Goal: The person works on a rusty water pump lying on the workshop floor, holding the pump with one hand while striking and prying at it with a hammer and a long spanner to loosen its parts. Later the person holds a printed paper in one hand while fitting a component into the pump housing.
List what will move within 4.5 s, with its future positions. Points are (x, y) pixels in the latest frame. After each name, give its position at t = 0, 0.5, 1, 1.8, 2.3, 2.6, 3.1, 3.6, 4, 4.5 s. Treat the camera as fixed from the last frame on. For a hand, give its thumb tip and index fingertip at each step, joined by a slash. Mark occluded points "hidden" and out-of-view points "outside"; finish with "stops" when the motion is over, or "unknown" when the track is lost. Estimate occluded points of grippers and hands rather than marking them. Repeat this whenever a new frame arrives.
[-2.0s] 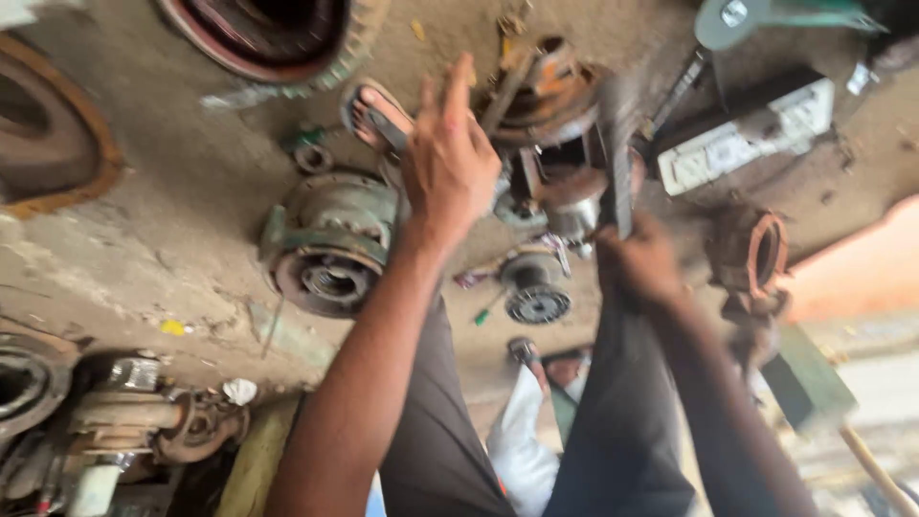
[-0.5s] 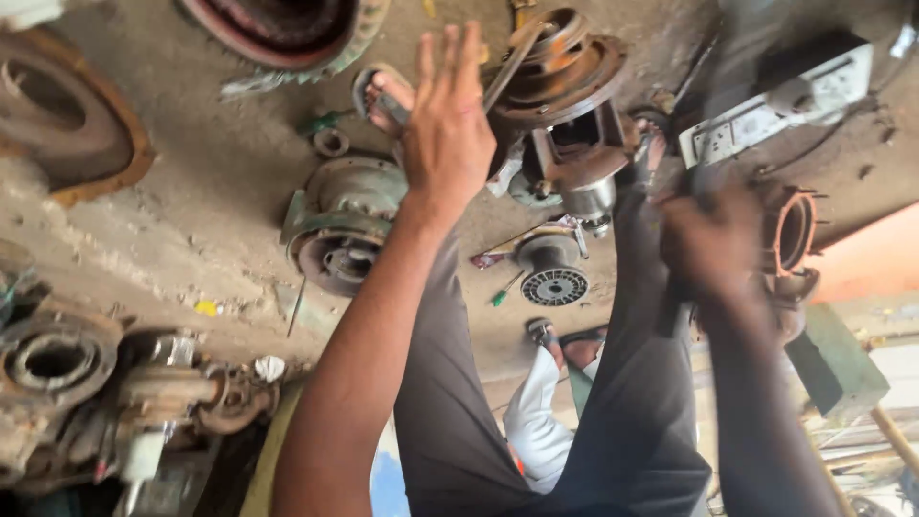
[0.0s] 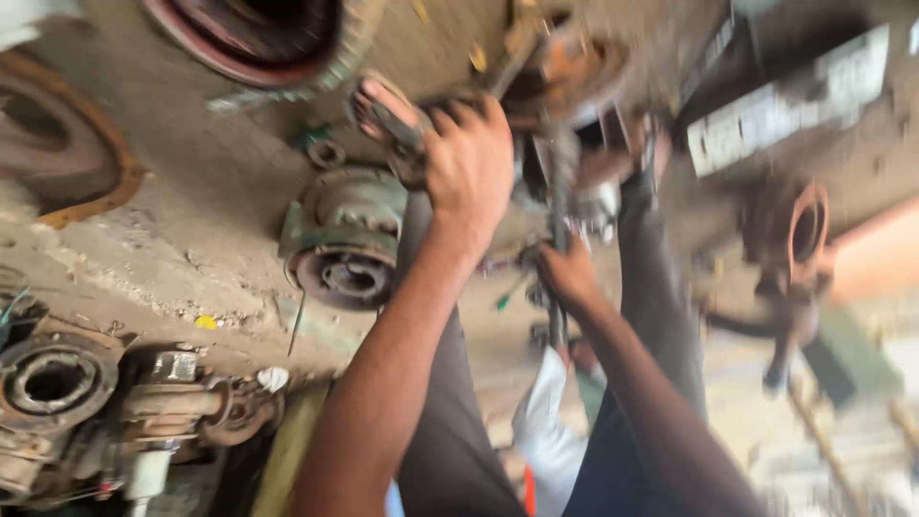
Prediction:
dark metal hammer: (559, 215) (753, 152) (850, 217) (834, 188) (643, 188) (694, 196) (643, 218) (541, 172) (582, 215) (608, 243)
long steel spanner: (503, 82) (494, 89) (491, 86) (489, 90) (490, 80) (527, 57) (516, 79) (511, 81) outside hidden
left hand: (480, 125)/(468, 102) (446, 149)/(445, 153) (445, 152)/(444, 154) (449, 157)/(450, 158) (445, 140)/(443, 142) (498, 124)/(494, 116) (478, 150)/(471, 130) (489, 120)/(474, 114) (459, 65)/(448, 54) outside
right hand: (537, 247)/(541, 244) (690, 131)/(731, 106) (804, 175)/(825, 138) (826, 123)/(862, 87) (610, 244)/(622, 238) (651, 238)/(662, 237) (615, 265)/(625, 258) (531, 170)/(548, 177) (569, 217)/(581, 228) (587, 271)/(594, 265)

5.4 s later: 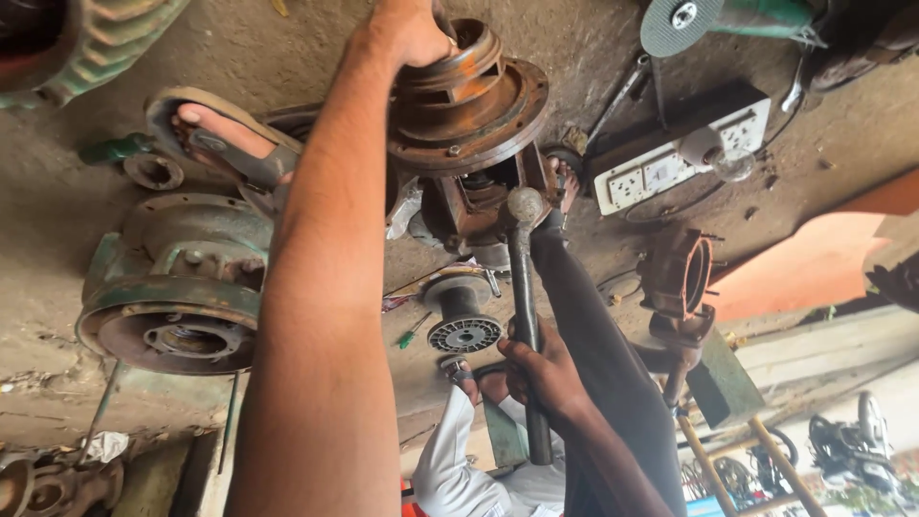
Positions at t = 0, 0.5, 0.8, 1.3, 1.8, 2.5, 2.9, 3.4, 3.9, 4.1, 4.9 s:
dark metal hammer: (526, 304) (536, 305) (560, 287) (568, 289) (723, 348) (742, 395) (698, 371) (616, 176) (572, 139) (558, 127) (558, 127)
rusty pump assembly with steel rotor: (477, 172) (477, 172) (477, 172) (477, 172) (477, 172) (477, 172) (477, 172) (477, 172) (477, 172) (477, 172) (495, 162)
left hand: (461, 50)/(454, 29) (377, 87)/(374, 54) (326, 72)/(320, 77) (390, 129)/(371, 110) (257, 390)/(236, 362) outside (334, 491)/(326, 475) (390, 411)/(387, 389) (492, 345)/(485, 324) (509, 298)/(472, 271) (516, 253)/(485, 207)
right hand: (504, 346)/(512, 336) (522, 336)/(530, 327) (558, 315)/(555, 305) (553, 305)/(555, 299) (680, 326)/(687, 333) (709, 385)/(711, 388) (673, 363)/(686, 362) (603, 184)/(633, 175) unknown

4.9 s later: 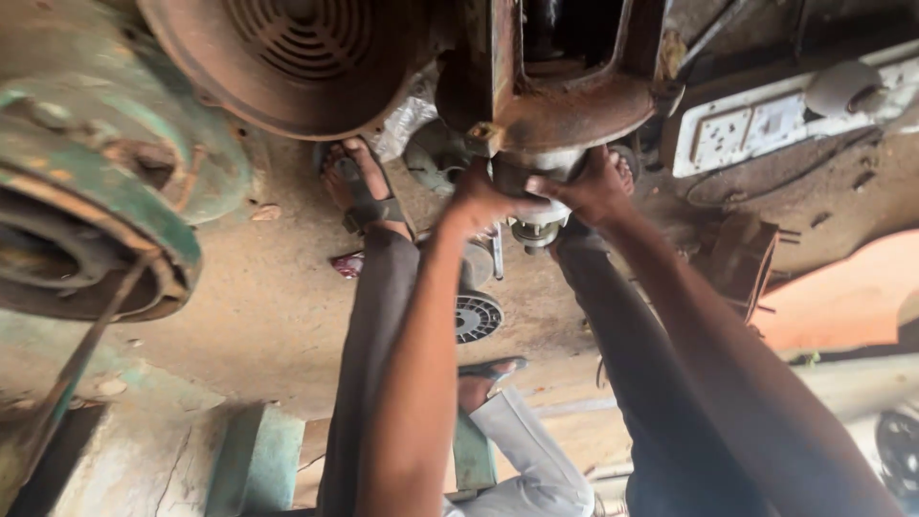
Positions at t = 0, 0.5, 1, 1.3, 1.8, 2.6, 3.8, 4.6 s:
rusty pump assembly with steel rotor: (563, 46) (574, 50) (564, 53) (565, 40) (565, 45) (564, 46) (569, 39) (620, 38)
left hand: (547, 212)/(512, 148) (571, 199)/(503, 138) (544, 204)/(536, 176) (567, 199)/(517, 163) (567, 195)/(522, 159) (551, 193)/(538, 158) (567, 205)/(501, 146) (542, 25)/outside
right hand: (519, 183)/(574, 114) (547, 177)/(537, 138) (508, 177)/(570, 123) (530, 183)/(550, 132) (526, 175)/(545, 127) (502, 174)/(573, 112) (519, 170)/(551, 118) (555, 325)/(544, 300)

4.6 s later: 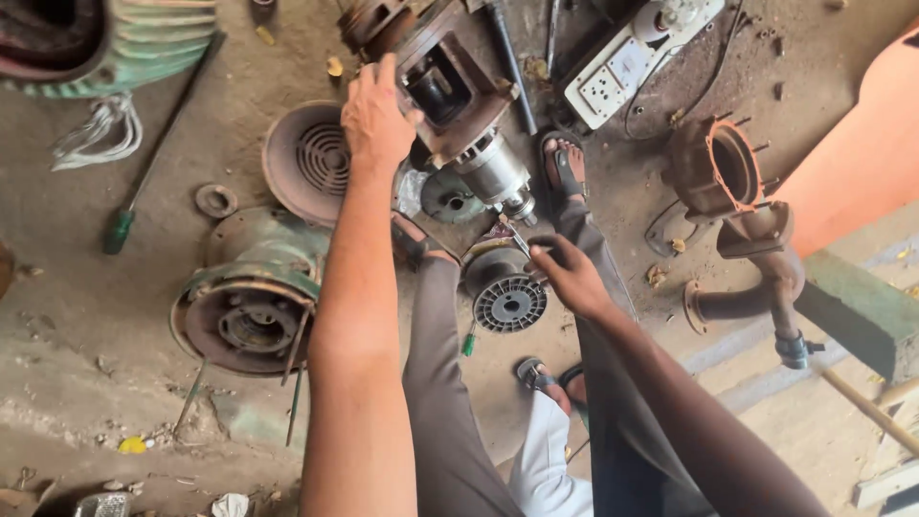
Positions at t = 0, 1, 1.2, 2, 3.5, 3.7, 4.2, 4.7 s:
rusty pump assembly with steel rotor: (445, 93) (461, 120) stops
left hand: (421, 106)/(385, 33) (333, 338)/(290, 328) (321, 444)/(298, 428) (322, 513)/(303, 494) (388, 474)/(386, 464) (330, 328)/(308, 323) (502, 306)/(496, 293) (485, 315)/(479, 303)
right hand: (534, 251)/(529, 244) (700, 283)/(710, 246) (790, 354)/(807, 322) (782, 373)/(767, 363) (799, 276)/(783, 264) (611, 282)/(607, 275) (619, 249)/(613, 245) (648, 201)/(638, 200)

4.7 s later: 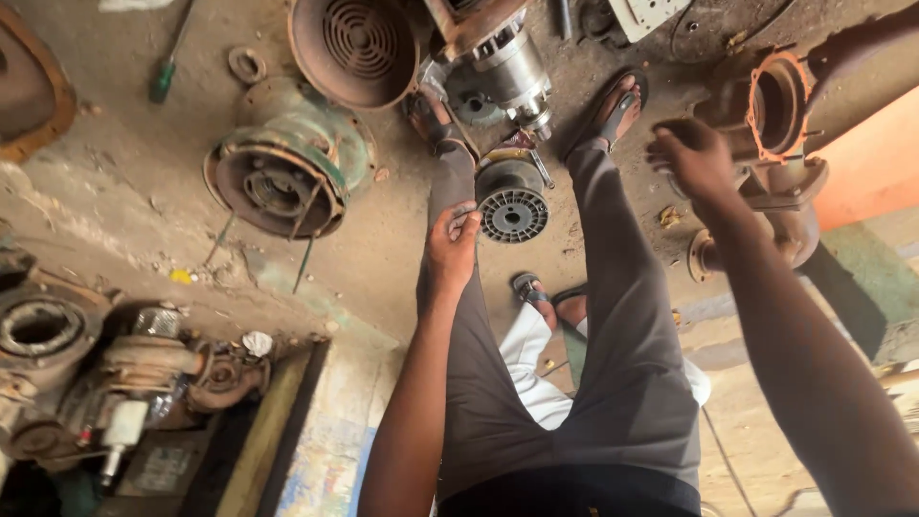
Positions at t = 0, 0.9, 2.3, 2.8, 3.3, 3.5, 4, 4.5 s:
rusty pump assembly with steel rotor: (481, 26) (481, 26) (485, 37) (497, 26) (495, 18) (488, 12) (516, 44) (507, 35)
grey plastic spool: (511, 203) (500, 222) (489, 264) stops
printed pouch with red cap: hidden hidden hidden hidden hidden hidden (616, 116) (620, 155)
left hand: (475, 216)/(472, 205) (463, 230)/(466, 217) (502, 170)/(496, 159) (575, 136)/(560, 119) (566, 137)/(551, 130) (563, 143)/(551, 145) (581, 143)/(570, 143) (556, 142)/(539, 126)
right hand: (657, 130)/(651, 127) (489, 236)/(518, 204) outside unknown

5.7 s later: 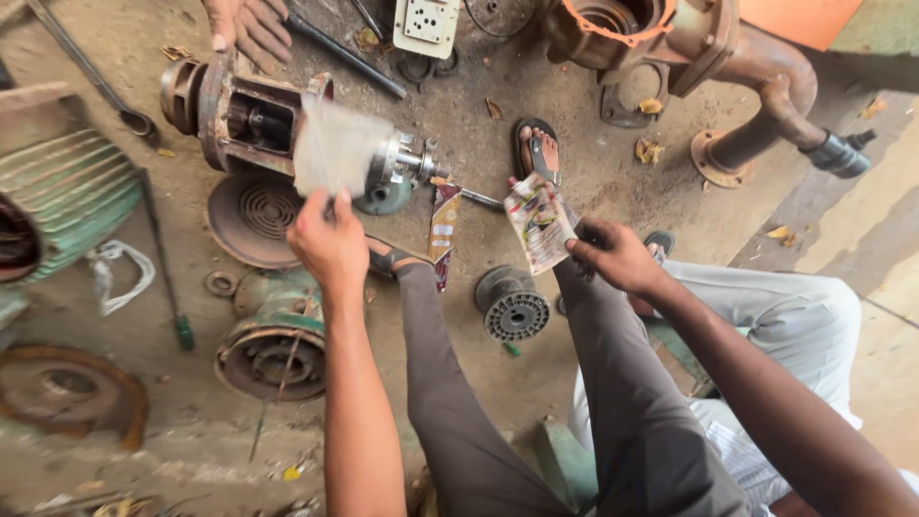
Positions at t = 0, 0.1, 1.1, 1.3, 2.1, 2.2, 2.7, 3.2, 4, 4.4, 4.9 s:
printed pouch with red cap: (540, 224) (550, 223) (551, 240) (571, 244) (690, 222) (692, 224) (687, 182) (677, 178) (660, 186) (667, 175) (648, 130)
translucent white plastic bag: (337, 148) (338, 119) hidden hidden outside outside outside hidden hidden hidden hidden
left hand: (343, 194)/(335, 200) (340, 170)/(332, 172) (570, 250)/(555, 221) (587, 257)/(568, 221) (711, 226)/(692, 192) (720, 225)/(696, 197) (700, 163)/(683, 142) (687, 137)/(673, 130) (658, 157)/(644, 153) (600, 105)/(591, 105) outside
right hand: (570, 245)/(575, 253) (579, 245)/(583, 253) (600, 280)/(594, 276) (606, 280)/(595, 255) (688, 240)/(675, 225) (689, 233)/(679, 219) (681, 180)/(672, 164) (668, 168)/(661, 156) (672, 177)/(659, 159) (682, 152)/(671, 138) (663, 111)/(654, 106)

